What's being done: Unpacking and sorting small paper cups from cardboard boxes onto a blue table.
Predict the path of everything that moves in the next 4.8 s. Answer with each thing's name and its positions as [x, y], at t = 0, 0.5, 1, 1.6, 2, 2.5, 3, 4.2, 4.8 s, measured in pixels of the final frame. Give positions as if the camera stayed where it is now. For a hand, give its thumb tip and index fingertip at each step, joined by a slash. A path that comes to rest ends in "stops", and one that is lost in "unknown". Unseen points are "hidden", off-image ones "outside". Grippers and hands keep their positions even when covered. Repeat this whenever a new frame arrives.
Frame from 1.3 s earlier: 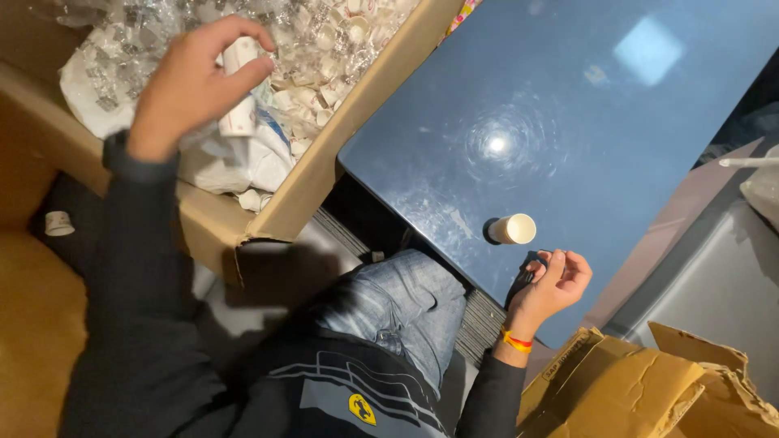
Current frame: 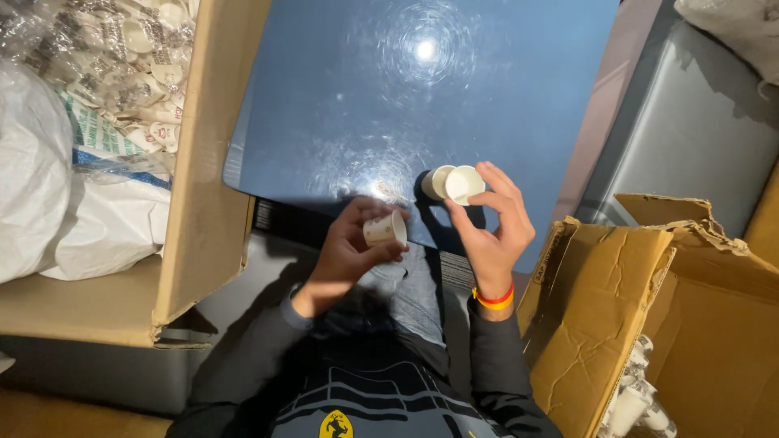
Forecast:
small white paper cup: [464, 185] [441, 181] hidden hidden hidden hidden hidden hidden hidden
small white paper cup: [385, 230] [398, 237] [426, 180] stops
small white paper cup with red print: hidden hidden hidden hidden hidden hidden hidden [49, 128] [380, 226]
small white paper cup with red print: hidden hidden hidden hidden hidden hidden hidden outside [369, 250]
left hand: [398, 248]/[394, 215] [366, 225]/[398, 221] [377, 128]/[364, 125] [363, 26]/[348, 28] [254, 97]/[238, 93] [180, 152]/[184, 110] [180, 148]/[194, 124] [64, 174]/[25, 116] [362, 264]/[378, 227]
right hand: [454, 197]/[477, 197] [411, 264]/[413, 250] [407, 220]/[425, 198] [272, 437]/[285, 419] [419, 293]/[421, 297] [417, 269]/[419, 269] [400, 267]/[404, 264] [407, 282]/[411, 280] [388, 258]/[401, 227]

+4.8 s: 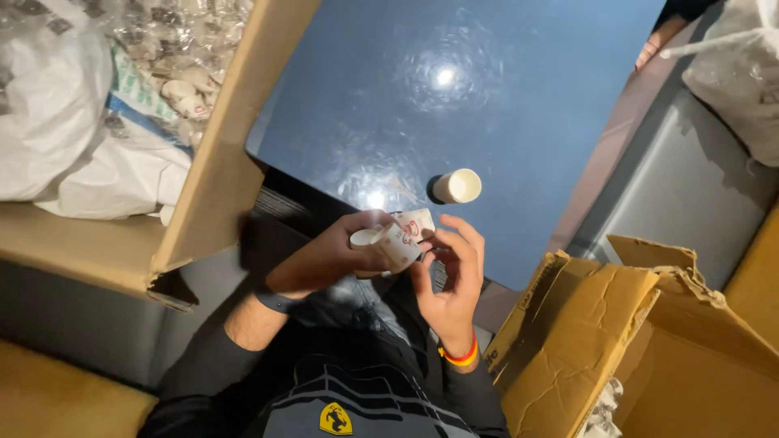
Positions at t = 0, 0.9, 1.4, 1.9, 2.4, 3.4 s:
small white paper cup with red print: [415, 226] [488, 234] [495, 193] [473, 181] [473, 181] hidden
small white paper cup with red print: [398, 248] [393, 210] [394, 216] [408, 221] [472, 197] [476, 182]
small white paper cup with red print: [366, 241] [384, 235] [385, 241] [394, 246] [401, 238] [456, 230]
left hand: [389, 261]/[407, 229] [377, 213]/[403, 210] [381, 217]/[405, 215] [393, 220]/[418, 223] [397, 216]/[412, 221] [398, 214]/[417, 208]
right hand: [415, 259]/[437, 230] [479, 252]/[516, 230] [486, 207]/[498, 198] [421, 253]/[431, 230] [459, 226]/[465, 217] [476, 232]/[480, 220]

